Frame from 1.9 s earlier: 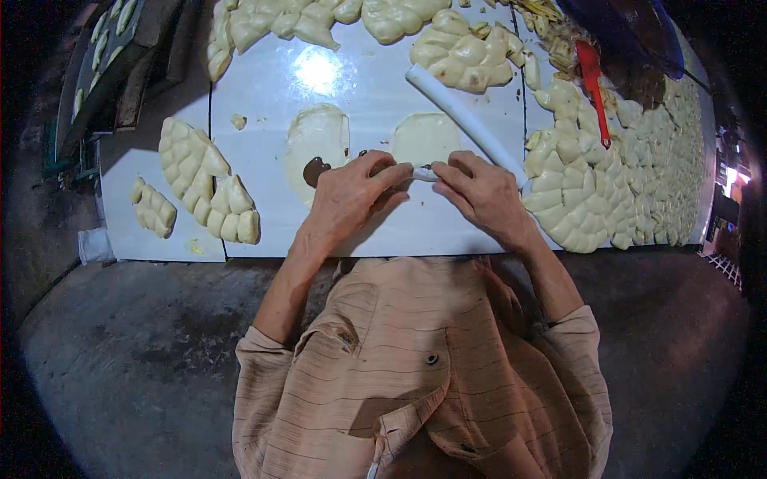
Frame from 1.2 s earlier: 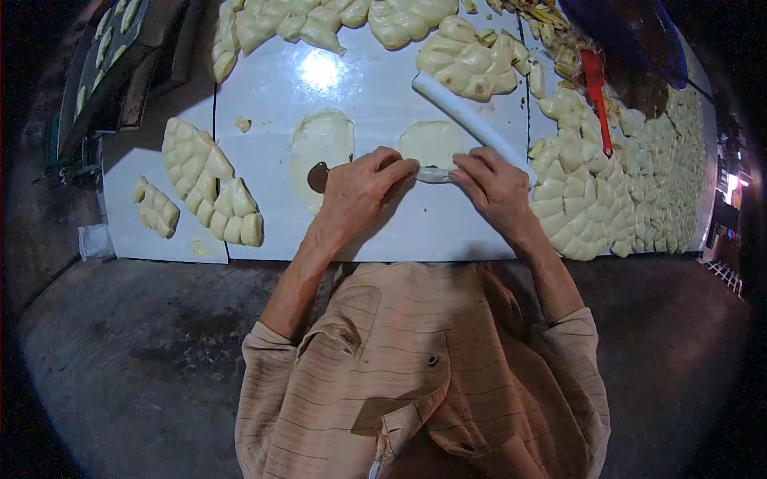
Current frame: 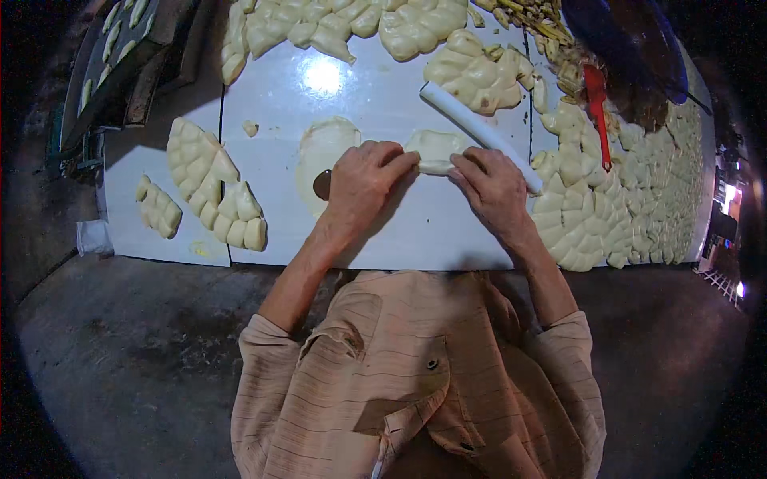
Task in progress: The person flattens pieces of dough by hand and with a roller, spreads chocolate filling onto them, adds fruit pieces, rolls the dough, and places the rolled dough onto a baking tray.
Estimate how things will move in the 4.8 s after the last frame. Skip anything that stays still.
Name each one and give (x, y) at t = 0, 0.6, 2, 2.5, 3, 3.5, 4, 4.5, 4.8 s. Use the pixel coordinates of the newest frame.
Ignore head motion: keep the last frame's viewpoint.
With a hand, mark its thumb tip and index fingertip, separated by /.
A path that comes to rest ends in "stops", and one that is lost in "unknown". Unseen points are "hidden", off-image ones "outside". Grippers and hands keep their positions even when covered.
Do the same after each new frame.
chocolate-filled dough piece: (436, 154) (437, 147) (439, 133) (447, 149) (456, 199) (429, 199) (449, 196) stops
left hand: (413, 174)/(413, 157) (406, 163)/(410, 147) (412, 142)/(417, 120) (420, 146)/(416, 143) (432, 199)/(429, 191) (326, 222)/(322, 209) (327, 227)/(321, 217) (330, 227)/(316, 213) (329, 227)/(313, 213)
right hand: (449, 181)/(452, 159) (454, 165)/(456, 140) (458, 148)/(457, 118) (462, 157)/(463, 145) (473, 207)/(472, 188) (398, 206)/(394, 189) (462, 136)/(466, 123) (544, 22)/(548, 20) (562, 14)/(558, 14)

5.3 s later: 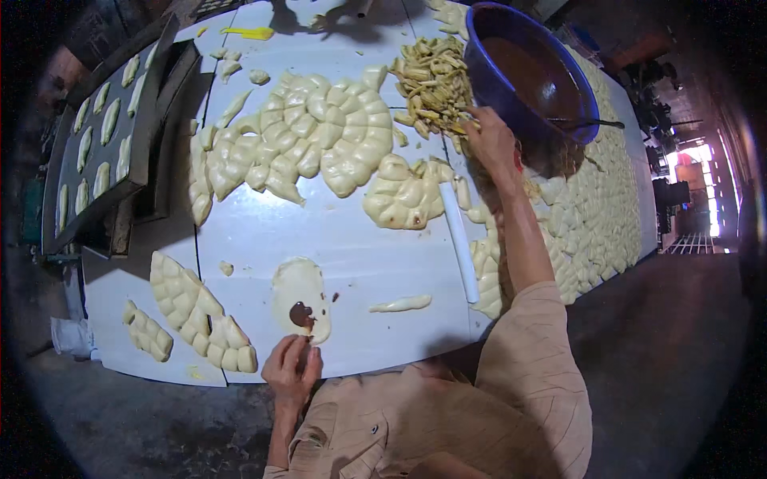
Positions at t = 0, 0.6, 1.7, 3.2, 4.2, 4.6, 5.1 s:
chocolate-filled dough piece: (301, 301) (301, 301) (302, 298) (300, 290) (301, 286) (299, 282) (297, 275)
banana slice: (467, 122) (416, 179) (309, 315) hidden hidden hidden hidden
left hand: (313, 347)/(302, 335) (307, 348)/(299, 335) (303, 340)/(305, 329) (296, 323)/(292, 305) (296, 304)/(290, 273) (288, 315)/(293, 287) (277, 294)/(276, 276)
right hand: (466, 118)/(470, 105) (405, 181)/(410, 165) (322, 323)/(320, 310) (327, 313)/(323, 295) (318, 304)/(309, 265) (326, 309)/(312, 287) (325, 286)/(318, 266)

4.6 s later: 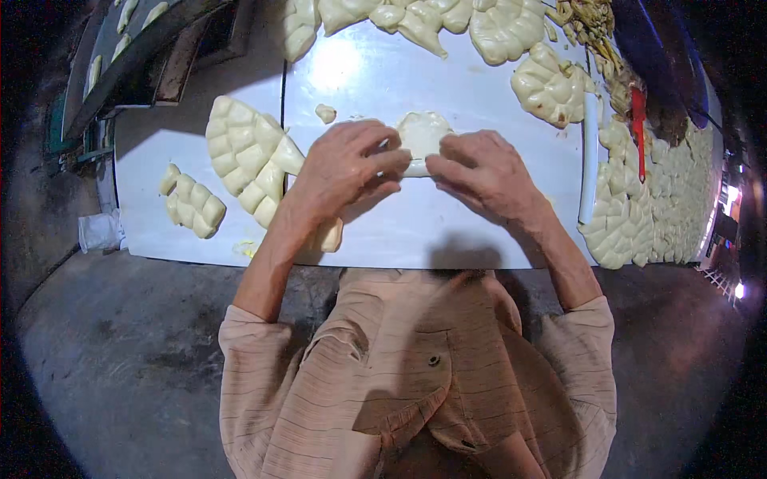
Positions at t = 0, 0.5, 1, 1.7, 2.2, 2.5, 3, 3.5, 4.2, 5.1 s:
chocolate-filled dough piece: (529, 203) (529, 203) (529, 203) (529, 203) (529, 203) (529, 203) (542, 206) (526, 201) (69, 124) (106, 36)
chocolate-filled dough piece: (422, 146) (419, 138) (419, 132) (415, 114) (420, 111) (504, 150) (526, 189) (516, 176) (135, 69) (135, 20)
left hand: (391, 186)/(408, 152) (384, 158)/(388, 135) (387, 154)/(403, 134) (395, 121)/(398, 102) (397, 121)/(397, 107) (481, 157)/(483, 143) (505, 199)/(506, 184) (483, 193)/(494, 168) (107, 122)/(99, 113) (114, 48)/(103, 56)
right hand: (445, 186)/(435, 155) (446, 158)/(444, 134) (448, 155)/(438, 132) (439, 126)/(434, 99) (448, 118)/(441, 100) (533, 158)/(524, 135) (540, 207)/(542, 181) (533, 195)/(530, 170) (143, 42)/(129, 40) (126, 18)/outside

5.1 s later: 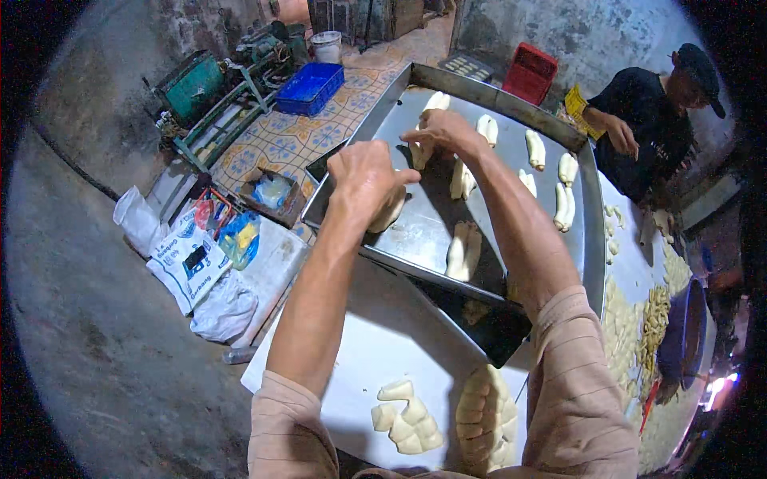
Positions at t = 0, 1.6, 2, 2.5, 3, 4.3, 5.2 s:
metal baking tray with rolls: (470, 186) (479, 215) (501, 238) (494, 271) (581, 332) stops
plain dough piece: hidden hidden hidden hidden hidden (536, 464) (520, 449)
left hand: (412, 179)/(380, 156) (322, 149)/(337, 153) (340, 115)/(353, 141) (328, 225)/(313, 213) (403, 412)/(396, 390) (517, 473)/(527, 446) (522, 454)/(520, 441)
right hand: (407, 135)/(425, 122) (606, 278)/(596, 254) (617, 271)/(613, 236) (599, 288)/(585, 271) (544, 422)/(546, 407) (550, 462)/(550, 449) (645, 431)/(645, 412)

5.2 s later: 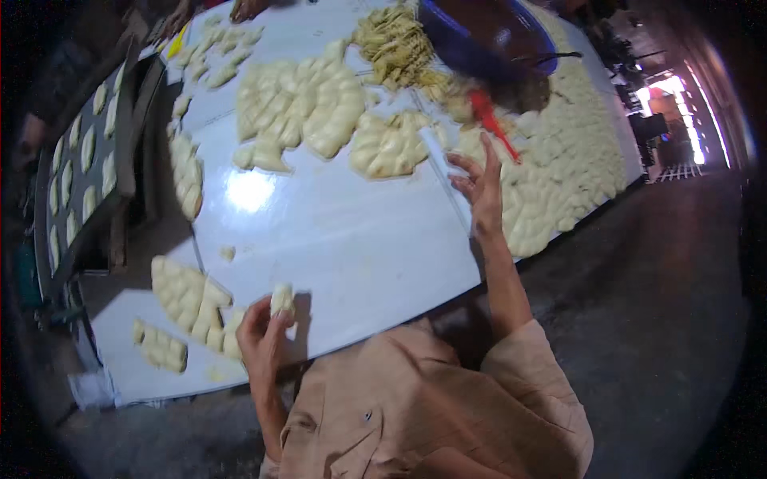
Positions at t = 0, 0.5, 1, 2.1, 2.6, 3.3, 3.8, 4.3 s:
white rolling pin: (448, 177) (448, 177) (448, 177) (448, 177) (448, 177) (323, 276) (297, 237) (322, 273)
plain dough piece: (283, 301) (321, 277) (350, 277) (311, 276) (320, 272) (317, 276) (311, 265) (315, 259)
left hand: (285, 306)/(278, 291) (318, 283)/(312, 273) (339, 284)/(323, 266) (339, 311)/(320, 277) (353, 315)/(327, 279) (318, 294)/(287, 267) (273, 207)/(252, 179) (303, 259)/(281, 229)
right hand: (501, 158)/(486, 134) (476, 103)/(487, 78) (351, 273)/(339, 260) (332, 317)/(317, 269) (406, 214)/(417, 180) (345, 275)/(327, 251) (303, 218)/(292, 182) (336, 267)/(319, 232)

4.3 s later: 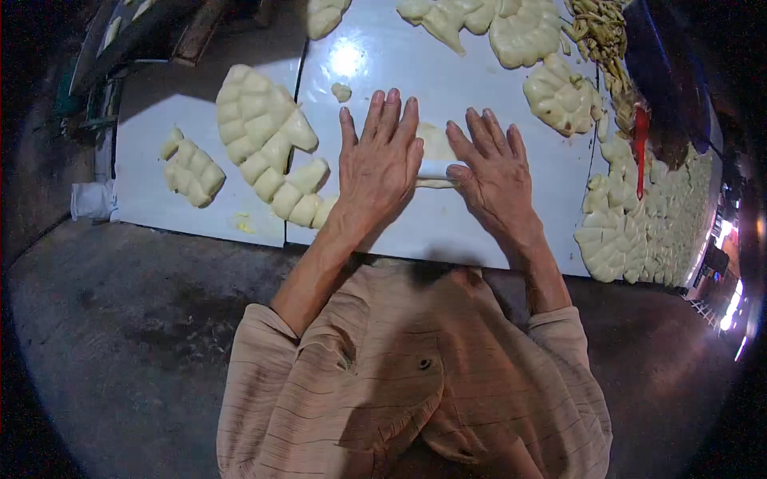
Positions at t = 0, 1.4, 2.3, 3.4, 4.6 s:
white rolling pin: (431, 171) (434, 96) (498, 99) (498, 99) (500, 106)
plain dough piece: (310, 175) (310, 175) (310, 175) (461, 172) (505, 192)
left hand: (418, 145)/(412, 102) (436, 32)/(418, 0) (430, 188)/(416, 130) (330, 209)/(286, 168) (511, 245)/(511, 198)
right hand: (448, 173)/(451, 128) (460, 104)/(461, 66) (444, 174)/(452, 128) (466, 183)/(458, 162) (521, 172)/(538, 137)

